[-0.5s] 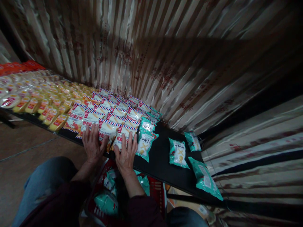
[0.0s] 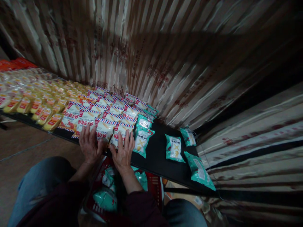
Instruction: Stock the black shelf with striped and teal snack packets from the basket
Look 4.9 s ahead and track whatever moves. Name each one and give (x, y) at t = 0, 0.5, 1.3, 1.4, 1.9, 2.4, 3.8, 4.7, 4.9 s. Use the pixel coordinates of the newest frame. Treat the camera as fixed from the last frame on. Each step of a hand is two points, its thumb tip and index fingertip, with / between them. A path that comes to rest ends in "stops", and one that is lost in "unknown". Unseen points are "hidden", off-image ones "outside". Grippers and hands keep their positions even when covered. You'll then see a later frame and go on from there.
left hand: (102, 138)/(96, 126) (102, 139)/(93, 127) (105, 133)/(96, 123) (106, 134)/(98, 123) (106, 137)/(97, 126) (103, 140)/(94, 128) (134, 176)/(140, 176) (138, 188)/(138, 177) (139, 184)/(140, 183)
right hand: (112, 145)/(119, 133) (116, 149)/(120, 137) (121, 149)/(124, 138) (121, 149)/(124, 137) (118, 151)/(124, 138) (121, 155)/(124, 143) (145, 173)/(140, 168) (146, 180)/(143, 181) (147, 181)/(142, 181)

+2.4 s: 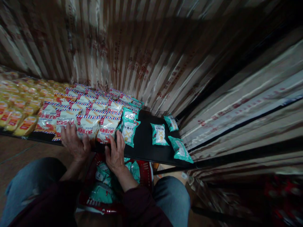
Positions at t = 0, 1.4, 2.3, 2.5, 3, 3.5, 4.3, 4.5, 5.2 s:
teal snack packet: hidden hidden (127, 181) (129, 183) (130, 182) (132, 182) (134, 180) (133, 182) (135, 176)
left hand: (87, 135)/(75, 125) (123, 165)/(129, 163) (129, 175)/(130, 166) (129, 171)/(131, 170) (128, 171)/(128, 165) unknown
right hand: (108, 147)/(110, 136) (133, 160)/(129, 156) (136, 166)/(134, 168) (136, 167)/(133, 168) (137, 168)/(136, 172) unknown

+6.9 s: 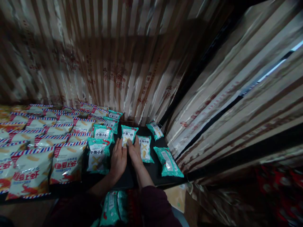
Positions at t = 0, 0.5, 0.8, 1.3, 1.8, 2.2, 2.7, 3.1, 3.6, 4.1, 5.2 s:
teal snack packet: (128, 136) (129, 127) (128, 125) (126, 122) (126, 121) (125, 121) (125, 122) (126, 117) stops
teal snack packet: (145, 149) (145, 149) (145, 149) (145, 149) (145, 149) (145, 149) (145, 149) (145, 145) (139, 150) (138, 147) (126, 129)
left hand: (124, 147)/(123, 139) (126, 136)/(125, 132) (125, 131)/(127, 129) (125, 129)/(126, 127) (125, 129)/(125, 128) (125, 129)/(125, 127) (126, 131)/(127, 128) (136, 143)/(137, 140) (134, 158)/(133, 151) (135, 154)/(131, 146) (123, 140)/(122, 132)
right hand: (129, 139)/(133, 134) (131, 130)/(135, 127) (130, 127)/(135, 125) (129, 124)/(132, 120) (128, 123)/(131, 120) (128, 123)/(130, 120) (131, 127)/(132, 122) (143, 141)/(144, 135) (142, 153)/(146, 146) (141, 151)/(142, 148) (130, 130)/(131, 128)

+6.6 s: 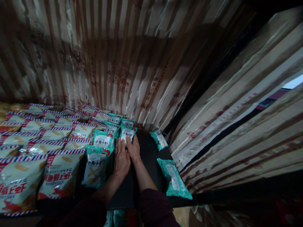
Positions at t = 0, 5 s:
left hand: (124, 151)/(123, 140) outside

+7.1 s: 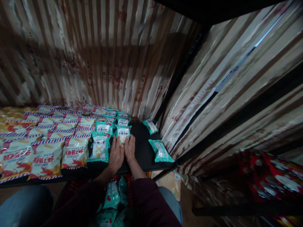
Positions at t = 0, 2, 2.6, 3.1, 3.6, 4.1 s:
left hand: (121, 145)/(118, 137) (123, 142)/(119, 133) (123, 142)/(120, 133) (122, 176)/(123, 160) (96, 210)/(105, 192) (90, 201)/(92, 189)
right hand: (128, 137)/(127, 135) (132, 127)/(128, 125) (129, 133)/(127, 130) (120, 163)/(116, 158) (104, 197)/(102, 189) (99, 202)/(96, 198)

